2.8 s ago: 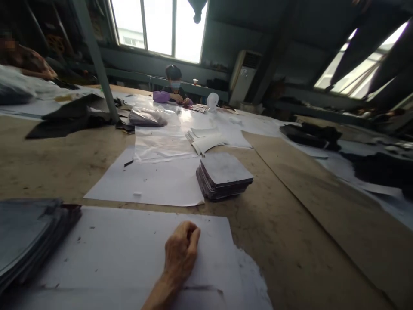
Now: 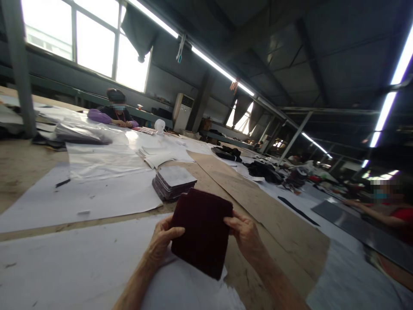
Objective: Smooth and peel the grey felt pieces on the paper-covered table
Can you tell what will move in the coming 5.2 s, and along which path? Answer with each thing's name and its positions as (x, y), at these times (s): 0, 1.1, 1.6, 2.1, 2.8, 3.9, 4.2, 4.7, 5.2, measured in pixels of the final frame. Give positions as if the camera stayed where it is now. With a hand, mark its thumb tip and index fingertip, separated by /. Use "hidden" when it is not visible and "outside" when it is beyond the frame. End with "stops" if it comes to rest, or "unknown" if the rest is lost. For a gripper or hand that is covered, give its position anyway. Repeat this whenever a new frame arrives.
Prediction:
bunch of grey and maroon felt pieces: (203, 232) (259, 184) (186, 228) (203, 242) (198, 218) (183, 249) (194, 223) (209, 235) (221, 275)
left hand: (185, 228)/(188, 215) (168, 208)/(183, 213) (144, 208)/(171, 199) (154, 208)/(185, 204) (183, 223)/(188, 216) (151, 210)/(174, 201) (151, 207)/(169, 200) (194, 233)/(198, 226) (205, 249)/(208, 241)
right hand: (225, 216)/(217, 209) (254, 188)/(256, 184) (195, 238)/(184, 230) unknown

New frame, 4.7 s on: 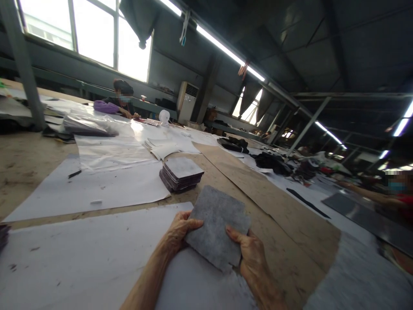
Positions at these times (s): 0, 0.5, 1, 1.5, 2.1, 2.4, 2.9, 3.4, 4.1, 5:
bunch of grey and maroon felt pieces: (217, 226) (237, 271) outside outside outside outside outside outside (235, 306) outside
left hand: (203, 225)/(207, 218) (215, 241)/(218, 234) (264, 304)/(252, 293) outside/(202, 299) (166, 278)/(166, 265) (172, 287)/(173, 257) (185, 305)/(188, 266) (193, 306)/(196, 283) outside outside/(192, 308)
right hand: (228, 226)/(228, 218) (249, 250)/(241, 235) outside/(291, 306) outside/(258, 301) (204, 287)/(201, 261) (213, 292)/(208, 275) (234, 304)/(226, 286) (230, 290)/(224, 273) (225, 285)/(215, 278) (218, 301)/(196, 270)

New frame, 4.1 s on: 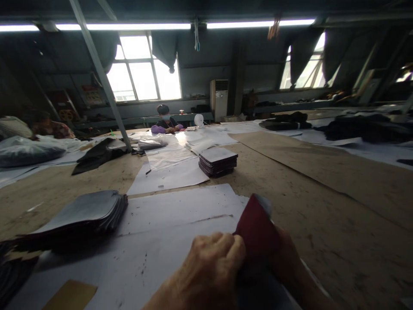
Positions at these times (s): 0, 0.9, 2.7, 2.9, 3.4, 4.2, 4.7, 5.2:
bunch of grey and maroon felt pieces: (258, 245) (226, 270) (230, 250) (229, 251) (226, 260) (234, 246) (228, 240) (222, 242)
left hand: (227, 258)/(236, 251) (214, 251)/(225, 248) (210, 225)/(214, 220) (212, 231)/(213, 222) (212, 229)/(217, 221) (219, 236)/(215, 233) (219, 236)/(217, 232) (210, 235)/(208, 226)
right hand: (249, 232)/(242, 229) (248, 248)/(225, 221) (252, 237)/(245, 225) (251, 236)/(245, 223) (263, 249)/(248, 230) (248, 231)/(243, 220) (243, 228)/(242, 220) (239, 227)/(236, 218)

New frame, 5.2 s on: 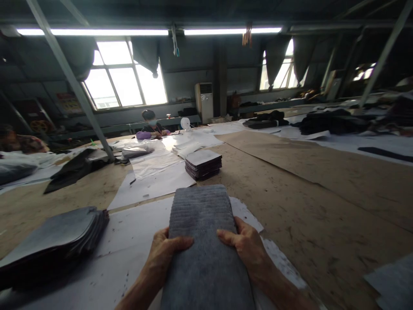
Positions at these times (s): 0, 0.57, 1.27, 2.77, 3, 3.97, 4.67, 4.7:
bunch of grey and maroon felt pieces: (205, 247) (184, 272) (184, 268) (178, 240) (176, 243) (177, 251) (175, 257) (174, 257)
left hand: (192, 241)/(191, 232) (170, 257)/(171, 256) (169, 251)/(169, 256) (160, 212)/(166, 194) (154, 211)/(152, 196) (163, 237)/(166, 212) (159, 234)/(158, 232) (158, 234)/(158, 229)
right hand: (220, 229)/(217, 220) (204, 247)/(203, 247) (193, 237)/(194, 228) (190, 208)/(187, 193) (181, 212)/(185, 191) (190, 229)/(188, 208) (193, 226)/(196, 223) (193, 226)/(196, 224)

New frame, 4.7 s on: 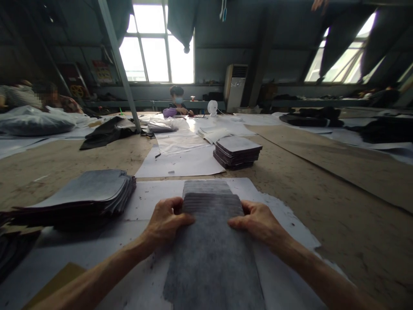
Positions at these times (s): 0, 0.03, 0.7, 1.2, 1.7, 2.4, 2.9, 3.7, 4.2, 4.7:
bunch of grey and maroon felt pieces: (212, 248) (212, 247) (217, 262) (230, 280) (234, 289) (238, 291) (227, 293) outside outside outside
left hand: (192, 217)/(190, 213) (192, 217)/(191, 211) (194, 225)/(196, 221) (207, 249)/(210, 247) (210, 260)/(210, 254) (221, 264)/(215, 254) (198, 275)/(183, 241) outside/(224, 297) outside/(206, 293) (190, 287)/(174, 305)
right hand: (231, 218)/(234, 216) (232, 219)/(235, 218) (247, 253)/(239, 245) (267, 265)/(255, 243) (270, 275)/(255, 252) (263, 284)/(256, 268) (253, 286)/(266, 242) (266, 309)/(257, 309) (270, 308)/(263, 300) (267, 299)/outside

